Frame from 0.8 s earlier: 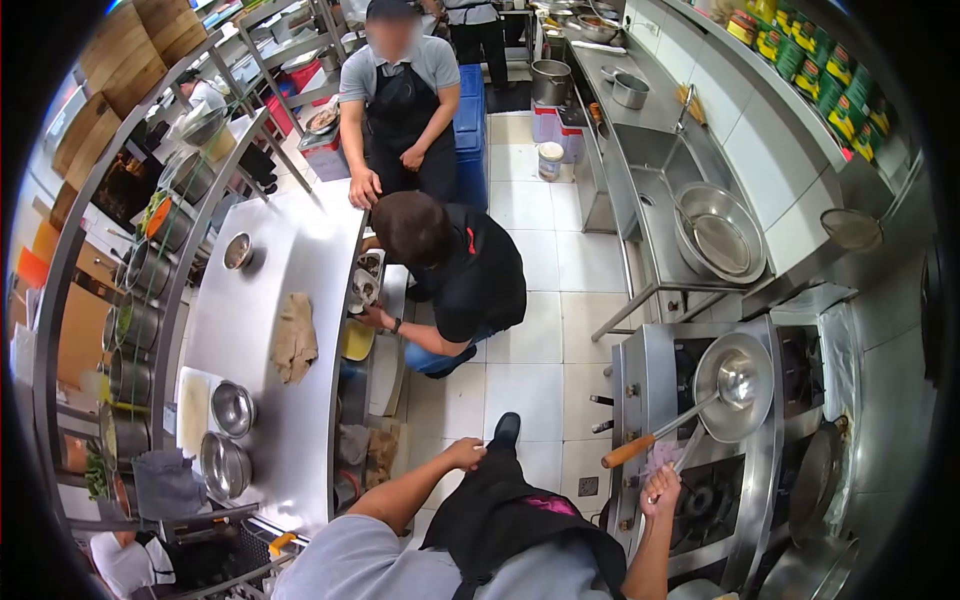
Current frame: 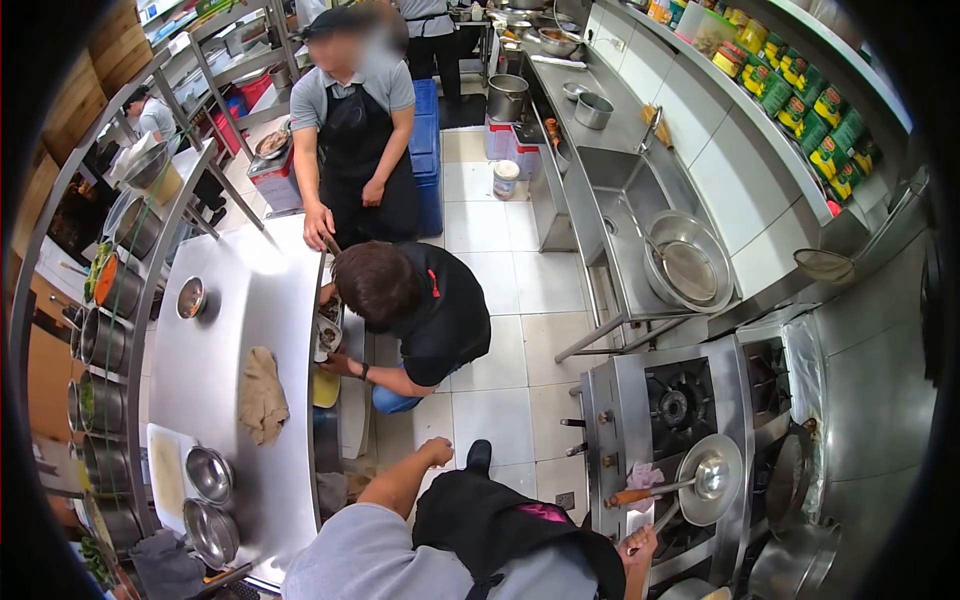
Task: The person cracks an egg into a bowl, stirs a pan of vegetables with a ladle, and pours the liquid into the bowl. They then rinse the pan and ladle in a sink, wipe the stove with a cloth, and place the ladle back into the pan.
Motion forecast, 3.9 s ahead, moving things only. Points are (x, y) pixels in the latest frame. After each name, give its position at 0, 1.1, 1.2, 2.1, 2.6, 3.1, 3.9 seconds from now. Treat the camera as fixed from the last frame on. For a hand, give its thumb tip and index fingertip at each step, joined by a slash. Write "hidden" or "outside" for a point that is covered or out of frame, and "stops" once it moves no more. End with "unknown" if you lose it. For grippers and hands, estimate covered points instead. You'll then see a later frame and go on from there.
steel frying pan: (706, 489) (701, 519) (700, 519) (692, 520) (693, 519) (696, 519) (698, 417)
steel ladle with wooden handle: (679, 484) (672, 520) (671, 520) (673, 516) (674, 514) (677, 513) (676, 420)
pink cloth: (643, 478) (654, 478) (652, 469) (727, 418) (703, 455) (707, 450) (641, 437)
left hand: (451, 451)/(452, 446) (635, 496)/(651, 495) (634, 480)/(647, 481) (725, 433)/(725, 430) (686, 471)/(698, 469) (694, 466)/(702, 464) (636, 452)/(641, 450)
right hand: (651, 524)/(650, 536) (649, 567)/(642, 577) (646, 568)/(639, 580) (642, 556)/(635, 568) (642, 557)/(635, 569) (642, 555)/(638, 566) (648, 479)/(651, 484)

